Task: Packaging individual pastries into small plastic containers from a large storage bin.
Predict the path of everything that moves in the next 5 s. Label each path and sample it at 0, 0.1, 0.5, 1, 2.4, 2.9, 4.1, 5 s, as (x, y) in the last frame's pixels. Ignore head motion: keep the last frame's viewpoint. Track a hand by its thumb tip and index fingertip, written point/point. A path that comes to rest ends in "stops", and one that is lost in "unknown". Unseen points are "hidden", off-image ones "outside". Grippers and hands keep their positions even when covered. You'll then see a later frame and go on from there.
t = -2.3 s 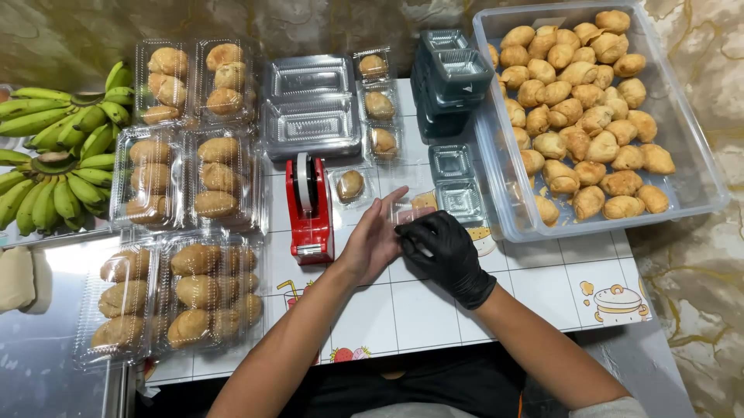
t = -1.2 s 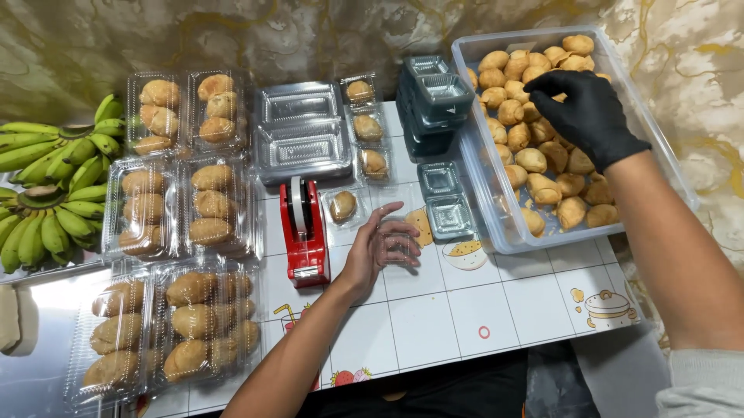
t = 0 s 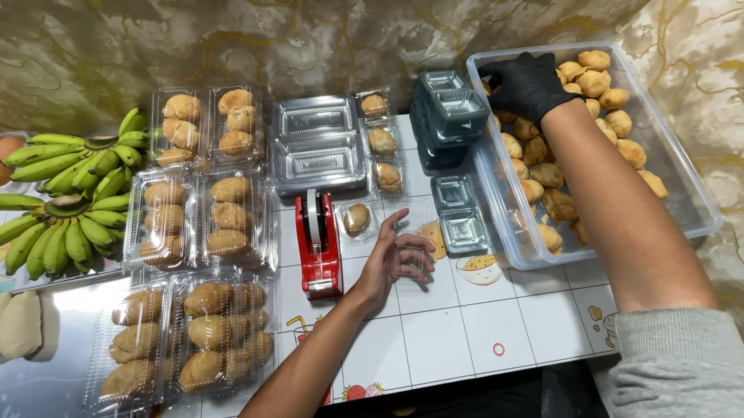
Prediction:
golden pastry: hidden hidden hidden hidden hidden (491, 82) (432, 235) (403, 258)
right hand: (482, 99)/(474, 76) (481, 99)/(474, 74) (482, 99)/(474, 75) (484, 98)/(479, 74) (479, 97)/(472, 73) (483, 100)/(475, 69) (440, 254)/(431, 211) (443, 197)/(430, 191)

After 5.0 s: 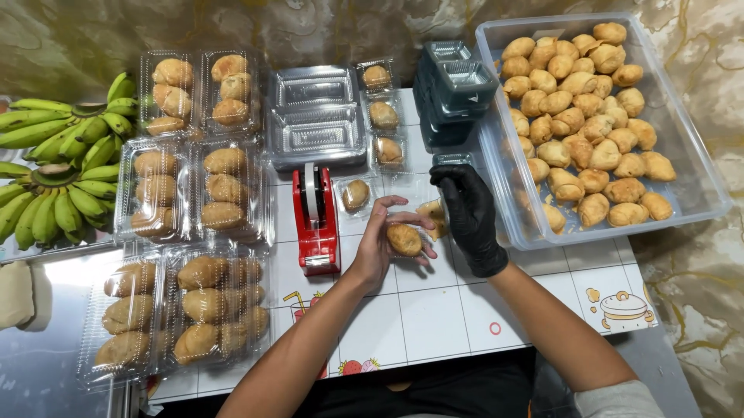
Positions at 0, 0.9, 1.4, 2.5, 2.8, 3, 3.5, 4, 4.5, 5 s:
small clear clamshell container: (406, 235) (409, 237) (405, 232) (410, 217) (417, 216) (424, 209) (422, 217) stops
golden pastry: (403, 239) (406, 241) (405, 233) (409, 216) (417, 215) (423, 209) (421, 217) stops
left hand: (382, 209)/(404, 200) (387, 217)/(412, 209) (368, 204)/(401, 195) (403, 229)/(393, 202) (408, 218)/(400, 191) (396, 215)/(395, 219) (410, 224)/(400, 230) (405, 225)/(393, 229) (401, 222)/(400, 226) (394, 220)/(396, 219)
right hand: (447, 177)/(434, 171) (439, 194)/(432, 168) (428, 209)/(412, 212) (414, 218)/(420, 180) (420, 211)/(421, 181) (435, 200)/(431, 180) (426, 203)/(418, 181) (417, 214)/(417, 182) (406, 220)/(411, 194) (409, 218)/(411, 199)

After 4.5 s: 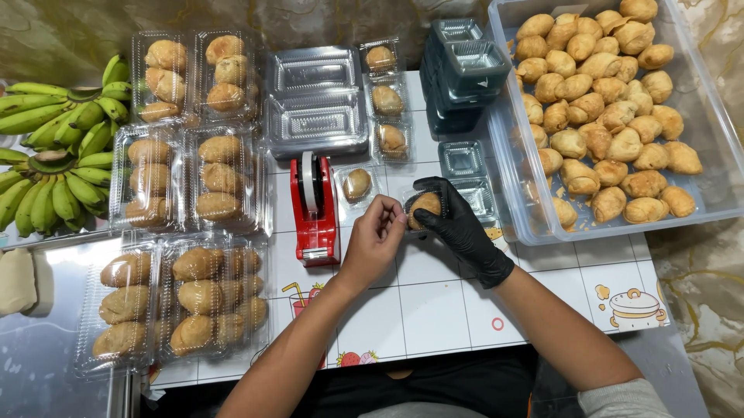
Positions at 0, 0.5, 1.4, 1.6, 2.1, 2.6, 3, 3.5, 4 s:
left hand: (402, 216)/(401, 219) (395, 213)/(397, 212) (395, 205)/(397, 206) (396, 205)/(397, 208) (387, 207)/(400, 207) (392, 213)/(399, 209) (307, 247)/(316, 237) (314, 239)/(314, 251) (311, 262)/(313, 274)

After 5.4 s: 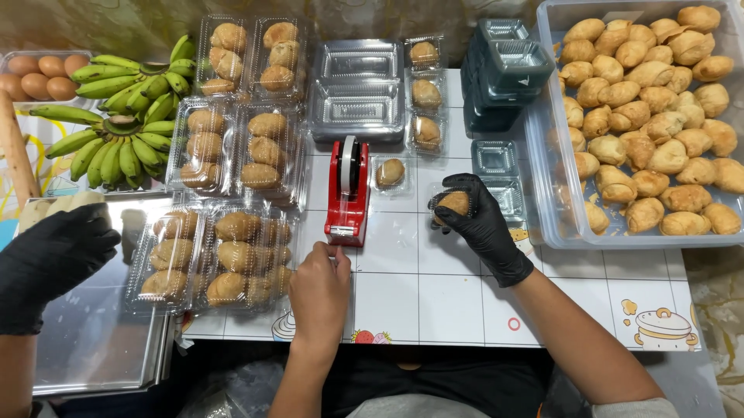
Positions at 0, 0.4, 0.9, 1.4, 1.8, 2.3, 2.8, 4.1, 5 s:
small clear clamshell container: (451, 207) (452, 204) (466, 197) (463, 197) (460, 200) (460, 199) (459, 200) (460, 202) (453, 201)
golden pastry: (452, 206) (454, 203) (467, 196) (464, 195) (462, 198) (461, 197) (460, 198) (461, 201) (453, 200)
left hand: (334, 254)/(337, 260) (419, 233)/(419, 226) (431, 186)/(426, 181) (431, 194)/(430, 196) (435, 192)/(430, 194) (430, 193)/(426, 196) (427, 193)/(425, 196) (426, 196)/(434, 197) (425, 195)/(428, 196)
right hand: (431, 211)/(443, 182) (434, 207)/(447, 180) (446, 194)/(462, 168) (443, 193)/(461, 168) (442, 197)/(459, 172) (439, 197)/(457, 170) (446, 195)/(465, 169) (443, 200)/(463, 173) (436, 204)/(454, 176)

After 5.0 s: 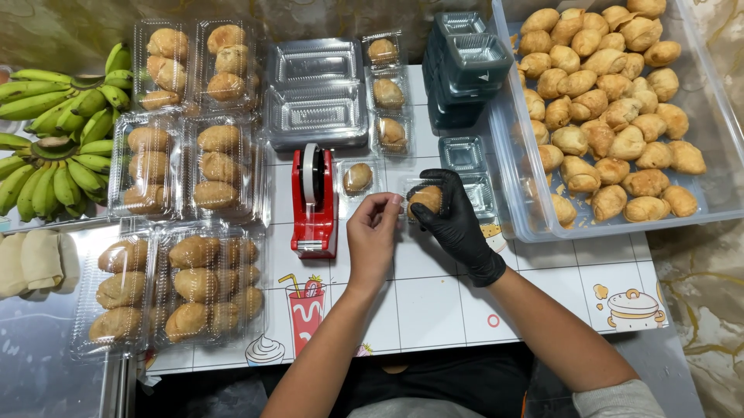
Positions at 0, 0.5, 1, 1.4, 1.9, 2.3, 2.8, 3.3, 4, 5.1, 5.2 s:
small clear clamshell container: (425, 202) (420, 185) (407, 198) (402, 183) stops
golden pastry: (425, 201) (420, 183) (408, 198) (402, 182) stops
short stack of small clear containers: (467, 172) (467, 172) (467, 172) (467, 172) (467, 172) (467, 172) (467, 172) (467, 172) (464, 188) (446, 155) (429, 142)
left hand: (396, 198)/(400, 199) (403, 205)/(410, 211) (394, 222)/(402, 226) (402, 212)/(408, 212) (392, 219)/(403, 224) (393, 222)/(402, 228) (393, 221)/(402, 225) (392, 221)/(401, 226) (392, 214)/(396, 249) (445, 199)/(434, 143) (428, 189)/(413, 132)
right hand: (409, 206)/(424, 176) (418, 192)/(436, 159) (411, 205)/(415, 172) (412, 208)/(413, 177) (414, 193)/(414, 168) (401, 162)/(404, 134) (398, 142)/(398, 120) (404, 149)/(410, 123) (451, 228)/(452, 203) (428, 211)/(442, 195) (421, 205)/(431, 186)

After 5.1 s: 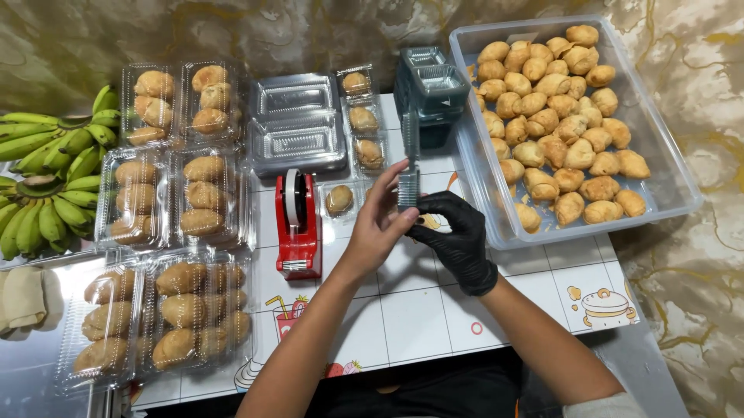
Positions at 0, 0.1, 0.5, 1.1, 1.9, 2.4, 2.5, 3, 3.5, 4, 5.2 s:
short stack of small clear containers: (409, 168) (394, 157) (398, 168) (394, 172) (393, 173) (394, 177) (394, 177) (406, 192) (441, 186) stops
small clear clamshell container: hidden hidden hidden hidden hidden hidden hidden (440, 178) (429, 175) (416, 186) (381, 208)
left hand: (419, 211)/(406, 161) (403, 203)/(386, 152) (403, 218)/(389, 167) (397, 215)/(386, 170) (401, 221)/(384, 173) (387, 217)/(383, 177) (386, 218)/(383, 177) (400, 218)/(401, 191) (445, 229)/(434, 195) (435, 240)/(443, 198) (351, 189)/(383, 171)
right hand: (406, 225)/(418, 209) (399, 219)/(407, 201) (401, 230)/(404, 215) (403, 230)/(404, 215) (405, 218)/(412, 213) (411, 218)/(417, 214) (399, 223)/(402, 218) (419, 216)/(429, 219) (426, 215)/(431, 212) (422, 215)/(423, 206) (501, 175)/(502, 167)

